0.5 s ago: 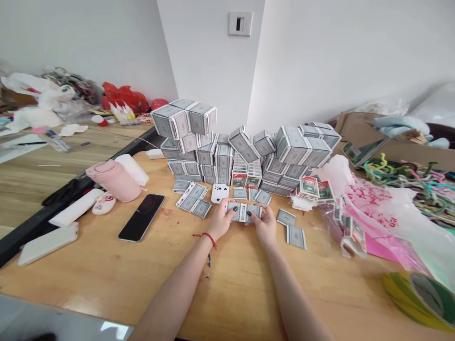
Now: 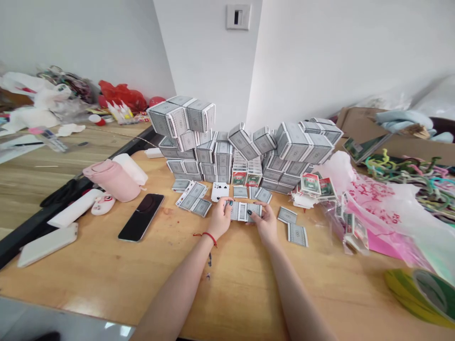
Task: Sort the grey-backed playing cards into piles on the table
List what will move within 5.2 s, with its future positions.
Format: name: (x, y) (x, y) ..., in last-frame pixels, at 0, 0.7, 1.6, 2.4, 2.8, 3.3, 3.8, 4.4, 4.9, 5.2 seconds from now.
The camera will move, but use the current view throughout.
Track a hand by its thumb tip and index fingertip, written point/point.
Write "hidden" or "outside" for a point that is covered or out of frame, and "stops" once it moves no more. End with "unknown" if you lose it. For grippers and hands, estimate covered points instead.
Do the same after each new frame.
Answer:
interlocked grey-backed card assembly: (243, 211) (245, 213) (249, 208) (254, 218) (255, 218) (254, 218) (254, 226) stops
grey-backed playing card: (220, 191) (220, 191) (222, 191) (235, 199) (233, 201) (235, 204) (239, 210) stops
right hand: (251, 212)/(256, 205) (250, 215)/(255, 205) (258, 210)/(258, 210) (259, 209)/(257, 207) (260, 209)/(257, 207) (259, 208)/(257, 206) (258, 210)/(260, 203) (251, 214)/(249, 206) stops

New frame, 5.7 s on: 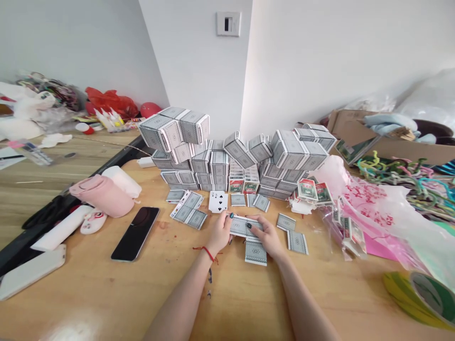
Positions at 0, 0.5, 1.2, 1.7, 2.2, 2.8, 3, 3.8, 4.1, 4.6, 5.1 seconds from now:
interlocked grey-backed card assembly: (255, 241) (254, 240) (250, 240) (263, 231) (261, 229) (255, 219) (256, 220) (253, 228) (254, 227) (252, 230) (251, 232)
folded grey-backed card: (262, 203) (262, 203) (262, 203) (262, 203) (262, 200) (240, 214) (235, 215) (231, 215) (230, 214) (229, 214) (235, 216)
left hand: (233, 216)/(236, 218) (234, 217)/(237, 220) (238, 220)/(241, 222) (241, 216)/(244, 213) (262, 205)/(267, 198) (239, 215)/(235, 200) (231, 211)/(230, 204) (225, 210)/(227, 202) (224, 210)/(227, 202) (232, 212)/(227, 202) (238, 215)/(236, 206)
right hand: (250, 226)/(247, 219) (250, 226)/(247, 218) (247, 227)/(244, 220) (263, 220)/(261, 211) (264, 219)/(261, 209) (263, 223)/(266, 206) (261, 221)/(268, 211) (257, 223)/(260, 212) (257, 223)/(262, 212) (254, 226)/(256, 215) unknown

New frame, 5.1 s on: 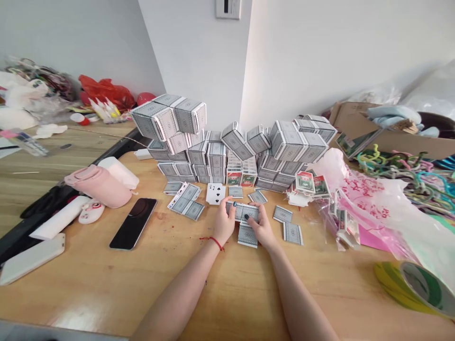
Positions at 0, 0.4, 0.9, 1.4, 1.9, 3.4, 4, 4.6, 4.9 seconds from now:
interlocked grey-backed card assembly: (247, 223) (247, 219) (247, 219) (248, 217) (253, 207) (254, 199) (260, 199) (267, 197) (268, 196)
grey-backed playing card: (215, 193) (215, 193) (215, 193) (215, 193) (215, 193) (216, 193) (228, 197) (237, 203) (241, 206)
left hand: (234, 206)/(233, 198) (241, 210)/(236, 198) (240, 210)/(237, 206) (245, 211)/(241, 204) (243, 213)/(242, 203) (226, 204)/(220, 191) (217, 202)/(220, 201) (229, 204)/(228, 207) (233, 206)/(234, 210)

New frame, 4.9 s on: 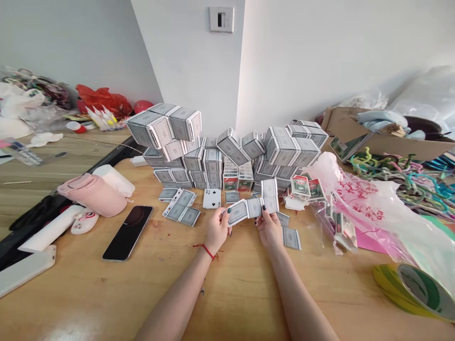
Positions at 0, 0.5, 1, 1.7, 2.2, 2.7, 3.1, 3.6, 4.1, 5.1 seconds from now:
interlocked grey-backed card assembly: (264, 201) (259, 203) (250, 204) (251, 214) (250, 214) stops
left hand: (229, 212)/(231, 216) (231, 213)/(231, 219) (230, 212)/(231, 218) (230, 213)/(228, 221) (229, 213)/(229, 220) (228, 211)/(229, 217) (228, 213)/(229, 216) (228, 214)/(229, 215) (228, 216)/(229, 218) (239, 224)/(232, 218)
right hand: (263, 209)/(264, 211) (260, 210)/(262, 212) (255, 212)/(255, 210) (257, 213)/(256, 211) (254, 213)/(251, 213) (252, 215)/(250, 211) (251, 215)/(247, 210) (250, 216)/(247, 212) (250, 216)/(247, 215) (251, 215)/(246, 217)

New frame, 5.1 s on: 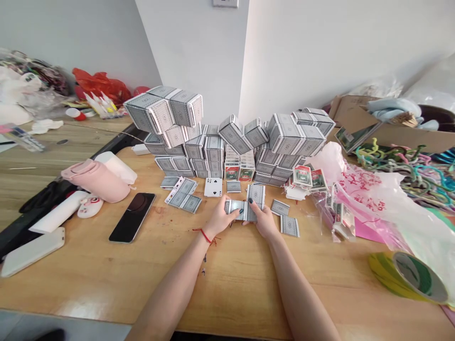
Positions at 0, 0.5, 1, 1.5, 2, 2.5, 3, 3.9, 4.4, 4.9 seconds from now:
interlocked grey-backed card assembly: (248, 205) (249, 204) (250, 201) (239, 217) (234, 219) (236, 223) (238, 226) (239, 232) (240, 226) (240, 228)
left hand: (239, 211)/(233, 206) (236, 206)/(234, 203) (237, 206)/(236, 198) (221, 201)/(221, 204) (225, 197)/(227, 202) (229, 201)/(224, 211) (232, 203)/(228, 214) (237, 206)/(236, 215) (235, 208)/(238, 200) (237, 211)/(238, 210)
right hand: (251, 203)/(246, 205) (250, 203)/(246, 202) (252, 204)/(249, 201) (247, 206)/(240, 202) (240, 211)/(242, 211) (240, 211)/(240, 213) (241, 210)/(240, 211) (245, 210)/(247, 211) (245, 208)/(244, 204) (244, 209)/(245, 204)

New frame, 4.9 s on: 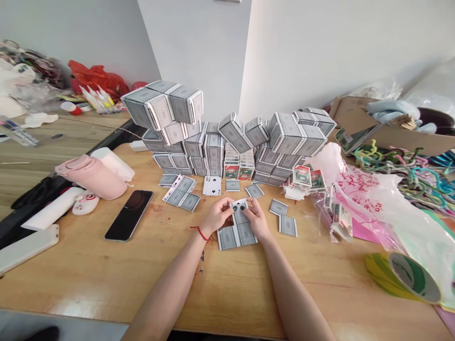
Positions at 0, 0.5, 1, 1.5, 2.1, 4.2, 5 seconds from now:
interlocked grey-backed card assembly: (239, 227) (240, 232) (251, 233) (250, 198) (252, 196) (234, 195) (236, 194)
grey-backed playing card: (212, 186) (212, 186) (212, 186) (212, 186) (212, 186) hidden (260, 197)
left hand: (236, 210)/(237, 209) (237, 212)/(238, 210) (241, 214)/(242, 212) (233, 204)/(229, 206) (235, 203)/(232, 209) (219, 197)/(236, 198) (225, 200)/(225, 194)
right hand: (243, 208)/(244, 203) (244, 208)/(245, 207) (242, 213)/(244, 211) (234, 214)/(232, 209) (234, 211)/(236, 220) unknown

